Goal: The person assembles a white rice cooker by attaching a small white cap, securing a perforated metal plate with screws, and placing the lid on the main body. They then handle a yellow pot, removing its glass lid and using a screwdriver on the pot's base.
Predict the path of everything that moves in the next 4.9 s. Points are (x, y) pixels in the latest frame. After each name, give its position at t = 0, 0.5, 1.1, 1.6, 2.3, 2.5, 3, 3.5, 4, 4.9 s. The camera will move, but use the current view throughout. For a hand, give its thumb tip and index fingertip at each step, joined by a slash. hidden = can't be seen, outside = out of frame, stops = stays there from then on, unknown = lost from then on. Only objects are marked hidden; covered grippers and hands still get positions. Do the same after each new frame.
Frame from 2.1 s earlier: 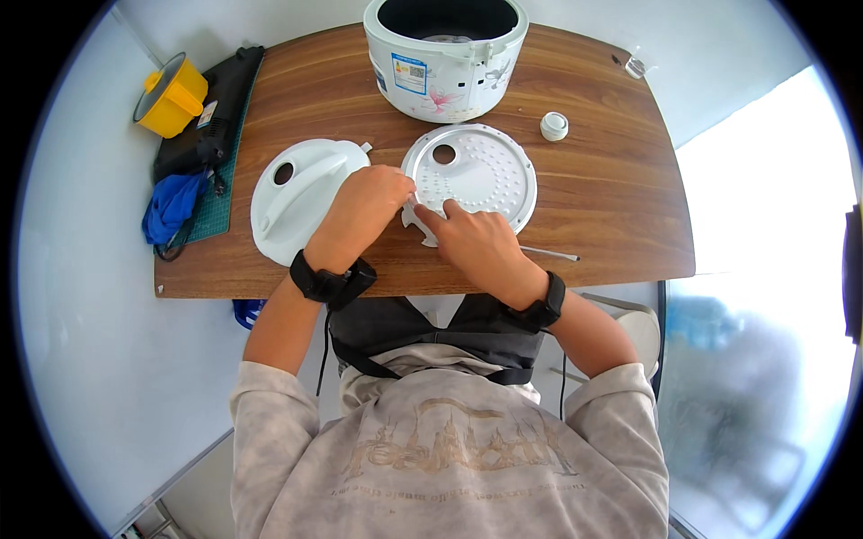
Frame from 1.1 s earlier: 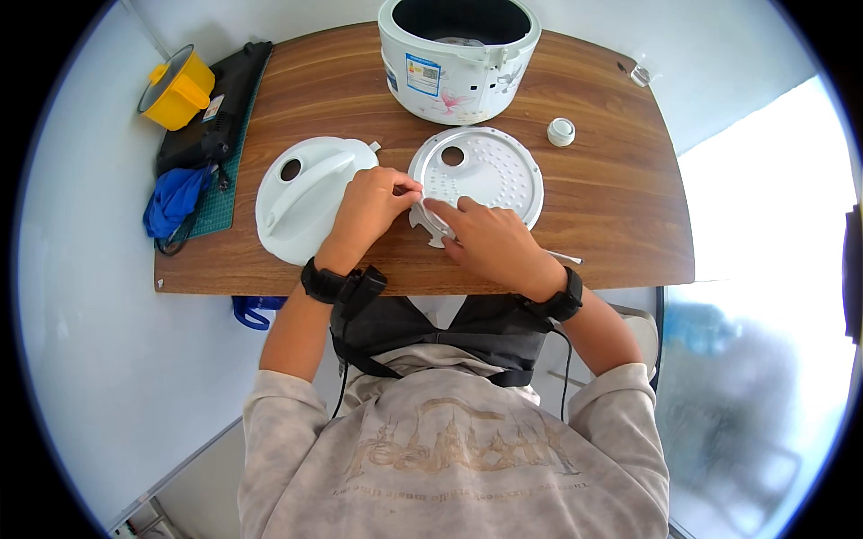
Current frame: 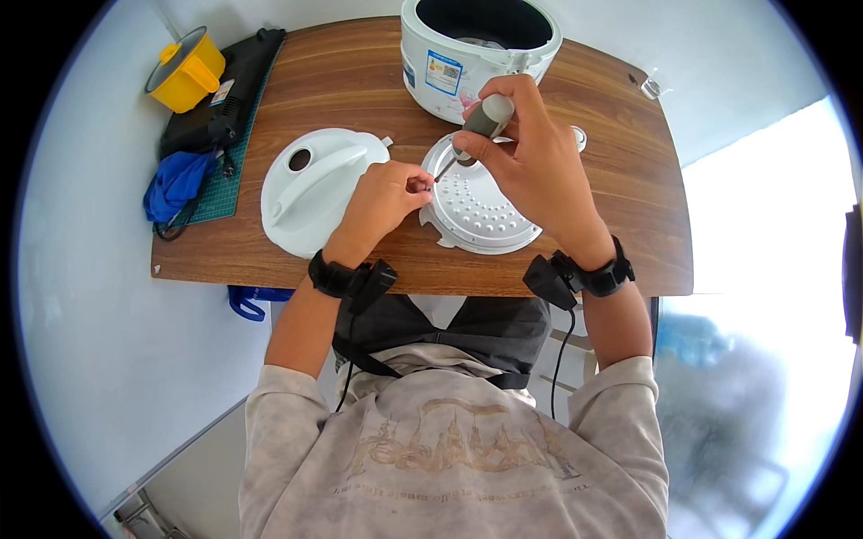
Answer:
gray-handled screwdriver: (475, 136) (460, 132) (458, 131) (452, 135) (427, 146) (431, 144) (433, 154) (440, 137) (443, 145) (448, 140)
right hand: (456, 140)/(488, 97) (435, 138)/(479, 95) (432, 139)/(475, 94) (424, 152)/(447, 95) (428, 134)/(403, 102) (415, 140)/(421, 106) (399, 118)/(431, 103) (452, 126)/(439, 99) (420, 121)/(459, 110) (455, 138)/(445, 105)

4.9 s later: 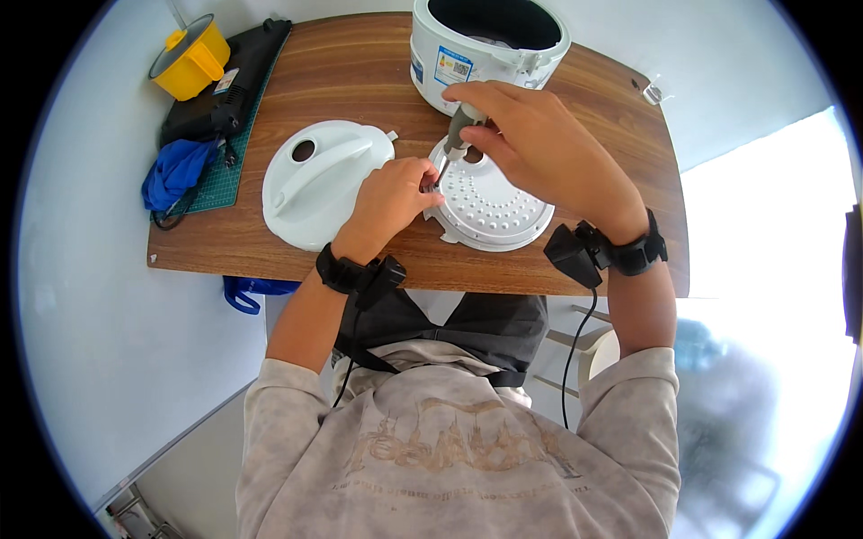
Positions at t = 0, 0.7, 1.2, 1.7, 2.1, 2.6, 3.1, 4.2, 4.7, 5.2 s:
right hand: (463, 135)/(455, 103) (438, 124)/(495, 125) (433, 141)/(448, 122) (436, 135)/(449, 116) (436, 133)/(450, 114) (440, 137)/(451, 117) (448, 139)/(446, 113) (449, 142)/(440, 111) (463, 149)/(464, 122) (432, 135)/(468, 123)

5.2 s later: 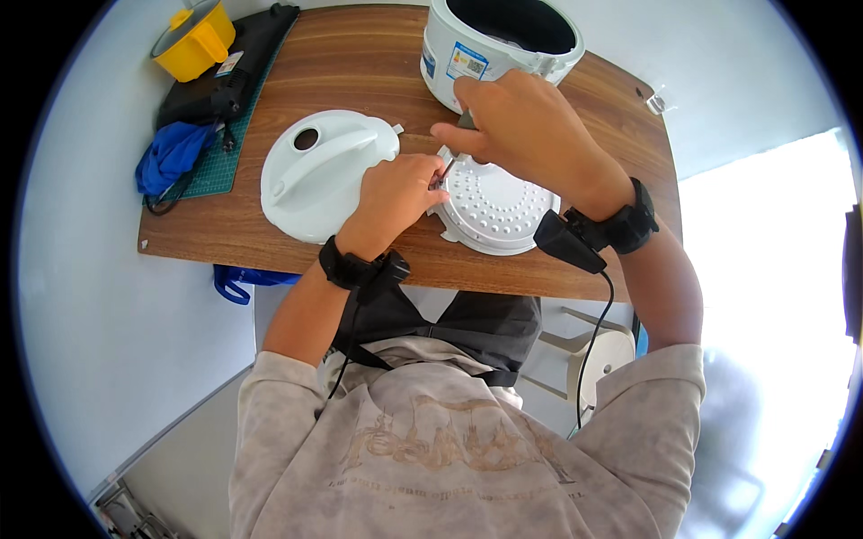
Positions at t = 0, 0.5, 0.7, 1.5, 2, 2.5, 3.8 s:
right hand: (443, 130)/(479, 121) (464, 133)/(482, 115) (463, 136)/(479, 116) (462, 137)/(469, 116) (463, 150)/(464, 119) (438, 128)/(456, 102) (457, 137)/(485, 110)

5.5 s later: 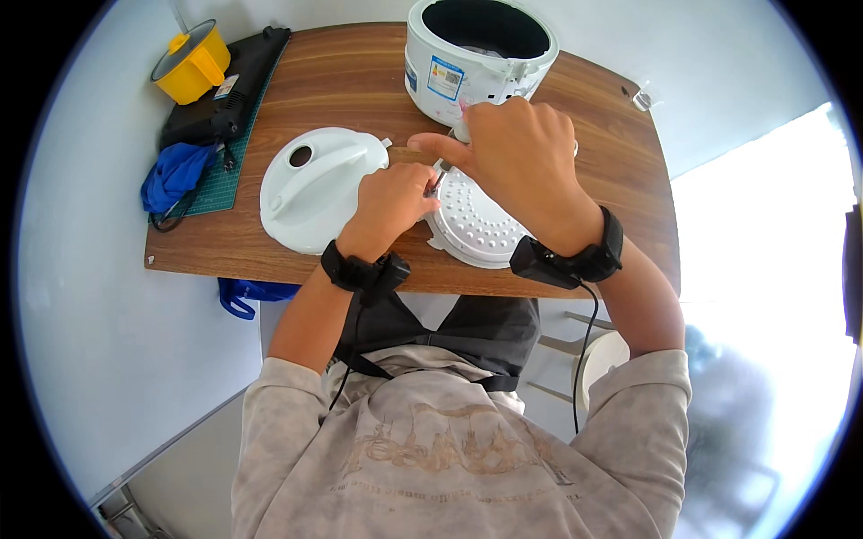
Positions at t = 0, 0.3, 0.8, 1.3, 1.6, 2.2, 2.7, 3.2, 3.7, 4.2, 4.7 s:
perforated metal plate with white rim: (485, 210) (485, 210) (485, 210) (494, 205) (492, 205) (496, 210) (500, 202) (476, 227) (504, 184) (494, 155) outside
gray-handled screwdriver: (452, 154) (453, 156) (511, 126) (629, 190) (568, 218) (567, 218) (589, 250) (582, 245) (607, 229) (610, 202) (610, 57)
left hand: (435, 205)/(425, 194) (436, 203)/(426, 192) (436, 203)/(429, 186) (442, 188)/(429, 174) (440, 189)/(428, 171) (448, 195)/(437, 169) (451, 204)/(436, 143) (405, 280)/(433, 289) (404, 218)/(395, 136) (378, 132)/(381, 109) outside
right hand: (421, 145)/(487, 151) (426, 142)/(488, 150) (505, 111)/(539, 118) (613, 188)/(614, 186) (550, 223)/(555, 207) (547, 223)/(553, 195) (569, 207)/(555, 205) (550, 218)/(539, 200) (579, 192)/(570, 170) (582, 165)/(570, 138) (581, 18)/(571, 8)

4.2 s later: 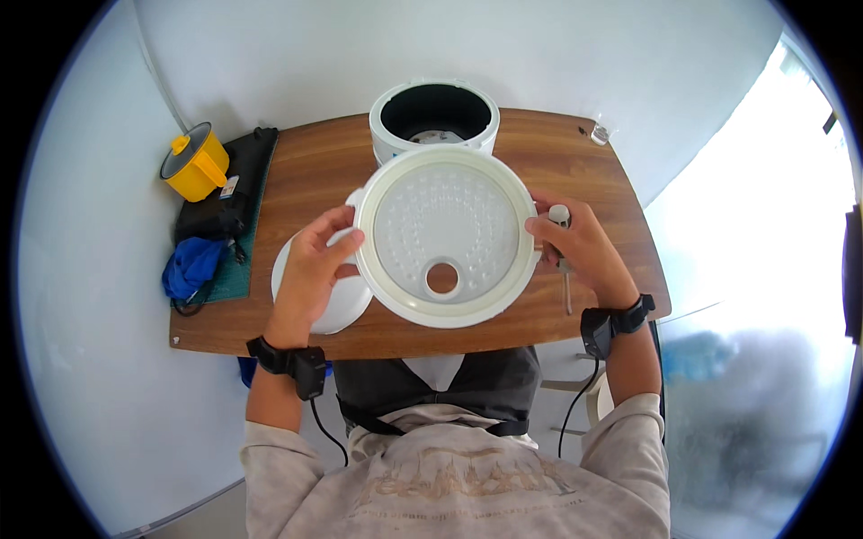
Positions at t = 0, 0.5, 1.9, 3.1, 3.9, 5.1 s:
perforated metal plate with white rim: (445, 236) (436, 85) (437, 106) stops
gray-handled screwdriver: (562, 248) (544, 113) (525, 130) (526, 139) (544, 211) (505, 268)
left hand: (358, 228)/(360, 206) (353, 78)/(358, 78) (370, 100)/(372, 101) (378, 104)/(373, 99) (316, 214)/(314, 206) (298, 329)/(302, 300)
right hand: (530, 223)/(519, 200) (509, 86)/(502, 76) (496, 107)/(496, 99) (490, 107)/(501, 106) (520, 199)/(528, 186) (490, 278)/(482, 256)

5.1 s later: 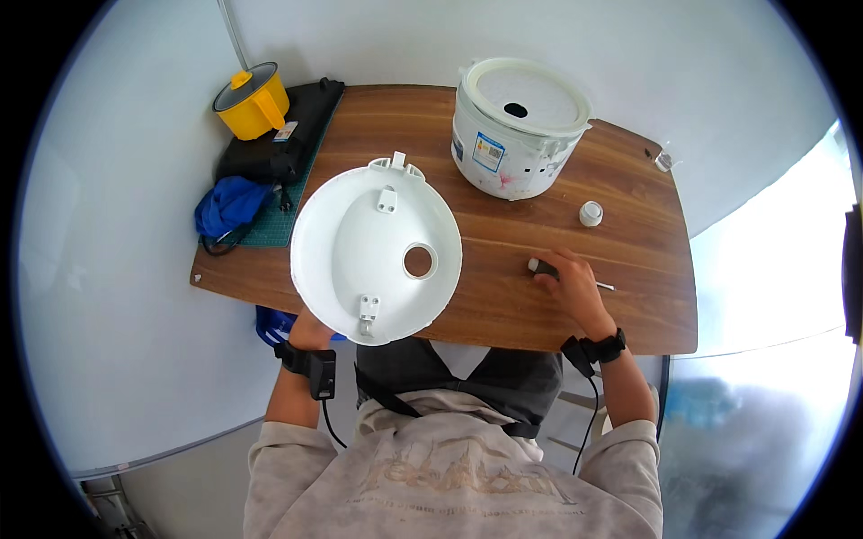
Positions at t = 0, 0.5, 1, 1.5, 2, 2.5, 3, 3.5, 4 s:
white rice cooker lid: (376, 252) (388, 258) (392, 252) (409, 262) (433, 277) (442, 279) (443, 276) (426, 197) (510, 74)
gray-handled screwdriver: (557, 272) (561, 269) (562, 268) (560, 264) (551, 257) (553, 260) (555, 258) (563, 254) (581, 252)
left hand: (336, 292)/(345, 263) (348, 298)/(357, 268) (345, 295)/(354, 264) (360, 301)/(370, 270) (380, 310)/(390, 278) (386, 311)/(397, 280) (382, 303)/(399, 276) (385, 212)/(400, 165) (483, 51)/(498, 27)
right hand: (541, 279)/(538, 256) (543, 275)/(541, 251) (543, 272)/(543, 248) (548, 267)/(545, 245) (521, 258)/(534, 232) (522, 261)/(529, 243) (522, 258)/(530, 239) (539, 254)/(550, 231) (560, 251)/(569, 237)

